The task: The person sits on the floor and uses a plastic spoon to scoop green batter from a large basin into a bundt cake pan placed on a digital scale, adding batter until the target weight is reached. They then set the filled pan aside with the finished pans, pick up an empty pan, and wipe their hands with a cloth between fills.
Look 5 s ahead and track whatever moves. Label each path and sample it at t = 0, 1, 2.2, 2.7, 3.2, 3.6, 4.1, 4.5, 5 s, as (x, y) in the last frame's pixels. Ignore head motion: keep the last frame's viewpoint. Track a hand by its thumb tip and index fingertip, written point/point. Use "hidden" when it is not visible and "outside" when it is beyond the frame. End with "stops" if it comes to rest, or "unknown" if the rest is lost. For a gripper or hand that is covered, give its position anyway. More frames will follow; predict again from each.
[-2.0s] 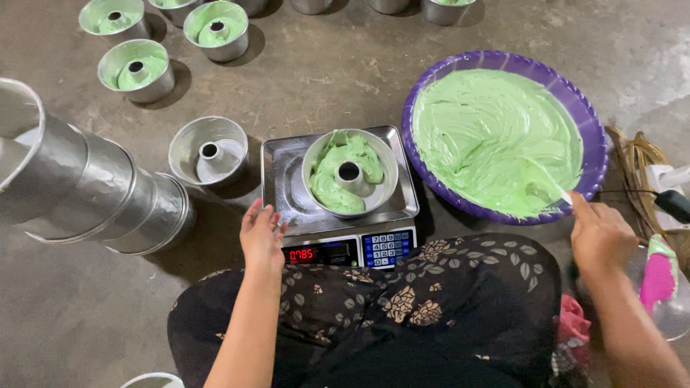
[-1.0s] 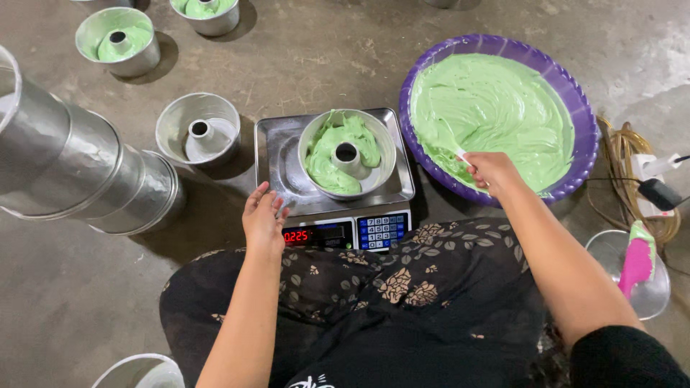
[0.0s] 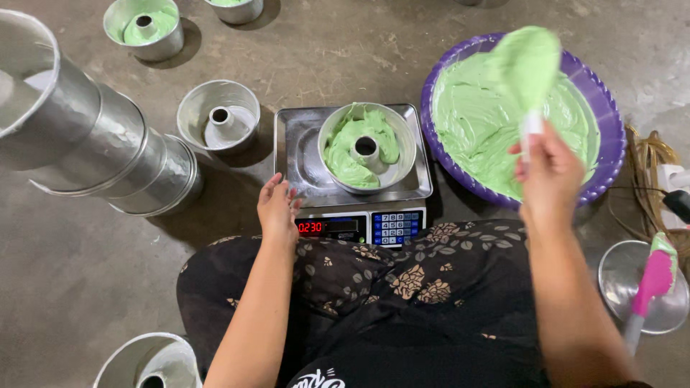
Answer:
batter-coated plastic spoon: (529, 88) (491, 125) (446, 96) (498, 116) (361, 148) (361, 133) (371, 112) (336, 133) (331, 133)
aluminum bundt pan: (367, 148) (367, 148) (367, 148) (367, 148) (362, 147) (373, 147) (362, 154) (363, 157) (352, 157)
left hand: (285, 183)/(280, 176) (283, 185)/(277, 178) (296, 186)/(291, 177) (307, 185)/(303, 176) (339, 171)/(330, 163) (336, 162)/(333, 155) (353, 200)/(347, 202) (317, 154)/(312, 152) (309, 147)/(304, 146)
right hand: (527, 144)/(526, 126) (521, 141)/(512, 133) (462, 134)/(456, 121) (519, 125)/(514, 120) (370, 142)/(374, 144) (368, 139)/(359, 133) (378, 96)/(388, 80) (338, 118)/(339, 109) (344, 123)/(344, 114)

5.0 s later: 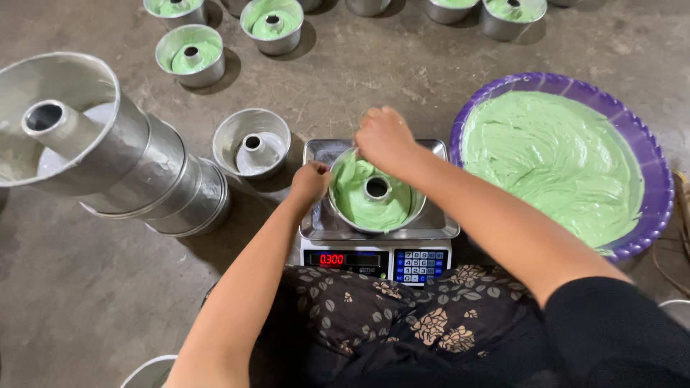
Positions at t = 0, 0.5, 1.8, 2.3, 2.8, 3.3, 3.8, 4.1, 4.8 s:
batter-coated plastic spoon: (357, 164) (363, 162) (439, 154) (574, 231) (582, 226) (588, 190) (409, 137) (429, 114) (457, 112)
aluminum bundt pan: (376, 189) (374, 186) (371, 181) (371, 181) (371, 181) (371, 181) (370, 182) (332, 111) (551, 52)
left hand: (333, 174)/(328, 172) (337, 182)/(323, 170) (401, 234)/(405, 235) (288, 199)/(298, 194) (300, 200)/(304, 198) (308, 201)/(308, 196) (337, 196)/(331, 191) (300, 138)/(302, 140) (443, 87)/(427, 65)
right hand: (370, 155)/(371, 146) (380, 157)/(381, 150) (490, 172)/(485, 169) (626, 252)/(611, 233) (629, 262)/(612, 240) (601, 227)/(599, 212) (436, 168)/(419, 164) (445, 150)/(431, 144) (468, 155)/(456, 145)

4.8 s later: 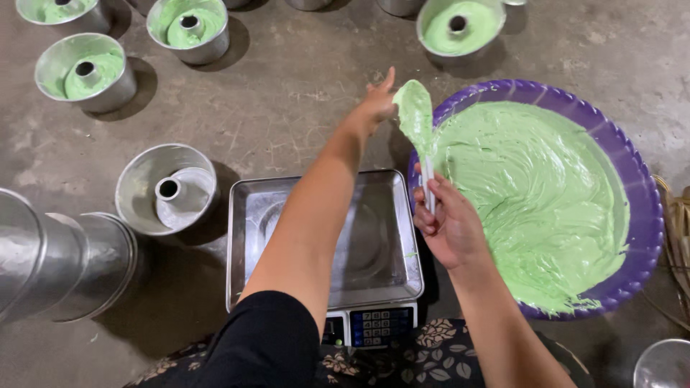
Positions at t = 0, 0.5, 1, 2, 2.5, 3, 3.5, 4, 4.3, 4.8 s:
batter-coated plastic spoon: (418, 131) (411, 135) (427, 142) (493, 216) (490, 225) (504, 155) (443, 200) (425, 201) (515, 231) (490, 228)
aluminum bundt pan: (168, 190) (168, 190) (176, 183) (335, 218) (329, 245) (396, 257) (432, 247) (405, 257) (376, 249) (358, 252)
left hand: (405, 91)/(386, 66) (161, 213)/(136, 238) (180, 203)/(185, 204) (289, 231)/(305, 226) (284, 256)/(293, 246) (352, 259)/(350, 248) (375, 242)/(379, 240) (369, 270)/(343, 234) (325, 258)/(335, 249) (314, 264)/(322, 255)
right hand: (434, 183)/(420, 170) (426, 179)/(412, 167) (442, 187)/(428, 176) (534, 220)/(507, 211) (517, 232)/(515, 226) (512, 189)/(509, 179) (521, 209)/(515, 209) (486, 213)/(482, 208) (541, 228)/(539, 221) (508, 235)/(511, 231)

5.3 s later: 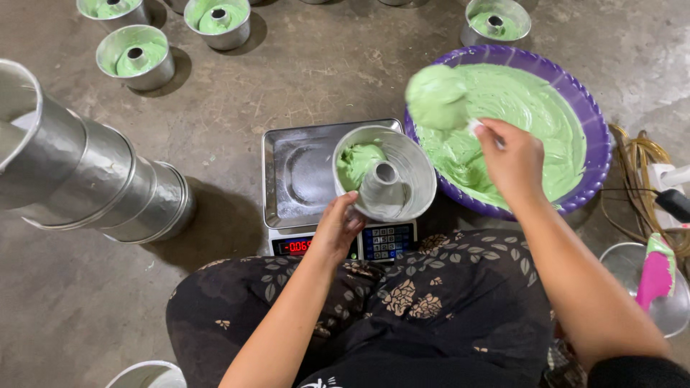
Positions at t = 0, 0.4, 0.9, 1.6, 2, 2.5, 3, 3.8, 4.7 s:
batter-coated plastic spoon: (447, 106) (404, 122) (460, 90) (484, 176) (486, 180) (486, 120) (411, 109) (399, 106) (561, 171)
aluminum bundt pan: (384, 174) (385, 175) (380, 173) (351, 180) (350, 173) (366, 164) (375, 155) (346, 158) (347, 158)
left hand: (352, 197)/(352, 195) (359, 200)/(357, 197) (350, 201)/(352, 198) (317, 212)/(322, 211) (321, 211)/(325, 210) (337, 195)/(339, 195) (363, 190)/(354, 188) (338, 184)/(335, 188) (258, 182)/(247, 177)
right hand: (475, 133)/(478, 126) (447, 128)/(441, 125) (486, 127)/(484, 119) (501, 180)/(496, 179) (498, 182)/(501, 181) (503, 144)/(500, 147) (442, 109)/(454, 113) (417, 132)/(414, 127) (587, 211)/(575, 196)

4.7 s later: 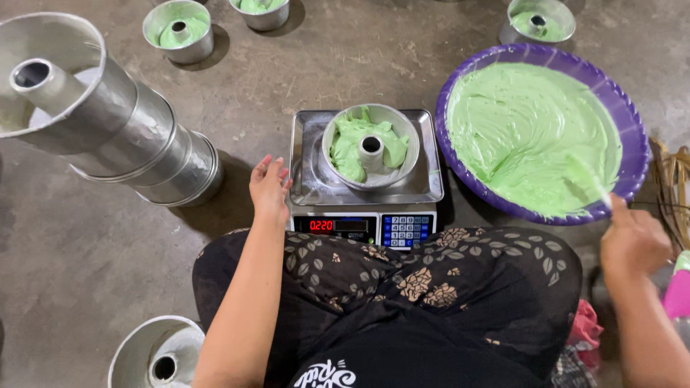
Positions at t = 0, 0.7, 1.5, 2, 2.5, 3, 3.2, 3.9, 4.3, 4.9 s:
batter-coated plastic spoon: (588, 181) (491, 167) (379, 154) (597, 141) (570, 196) (364, 160) (371, 140) (370, 128) (347, 149) (344, 135)
aluminum bundt pan: (371, 147) (371, 147) (371, 147) (371, 147) (371, 147) (373, 146) (379, 147) (386, 157) (382, 158) (371, 156)
left hand: (281, 162)/(272, 157) (293, 170)/(287, 164) (291, 171)/(286, 165) (296, 170)/(292, 164) (298, 171)/(294, 166) (343, 162)/(338, 152) (348, 168)/(338, 152) (345, 163)/(344, 158) (339, 150)/(342, 150) (332, 151)/(325, 146)
right hand: (611, 225)/(600, 208) (524, 170)/(513, 165) (407, 175)/(406, 166) (606, 196)/(595, 177) (605, 218)/(594, 204) (392, 153)/(390, 153) (375, 139)/(375, 135) (367, 107)/(365, 99) (356, 131)/(353, 119) (362, 116)/(365, 107)

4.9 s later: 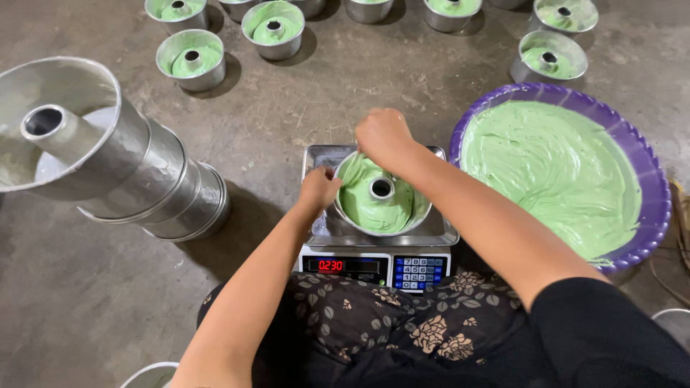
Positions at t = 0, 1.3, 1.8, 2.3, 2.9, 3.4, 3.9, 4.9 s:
batter-coated plastic spoon: (354, 167) (402, 164) (434, 165) (492, 119) (485, 124) (505, 122) (494, 126) (552, 165)
aluminum bundt pan: (382, 191) (381, 189) (375, 188) (246, 230) (25, 386) (75, 59) hidden hidden
aluminum bundt pan: (56, 128) (56, 128) (56, 128) (56, 128) (56, 128) (56, 128) (54, 128) (318, 139)
left hand: (340, 181)/(333, 175) (344, 206)/(340, 207) (339, 204)/(335, 203) (191, 259)/(196, 242) (56, 344)/(52, 342) (39, 201)/(22, 201) (9, 139)/(2, 148) (262, 176)/(278, 174)
right hand: (373, 149)/(376, 140) (425, 162)/(425, 159) (465, 173)/(467, 169) (519, 142)/(519, 135) (511, 147)/(512, 141) (529, 150)/(531, 143) (519, 150)/(521, 143) (564, 192)/(566, 183)

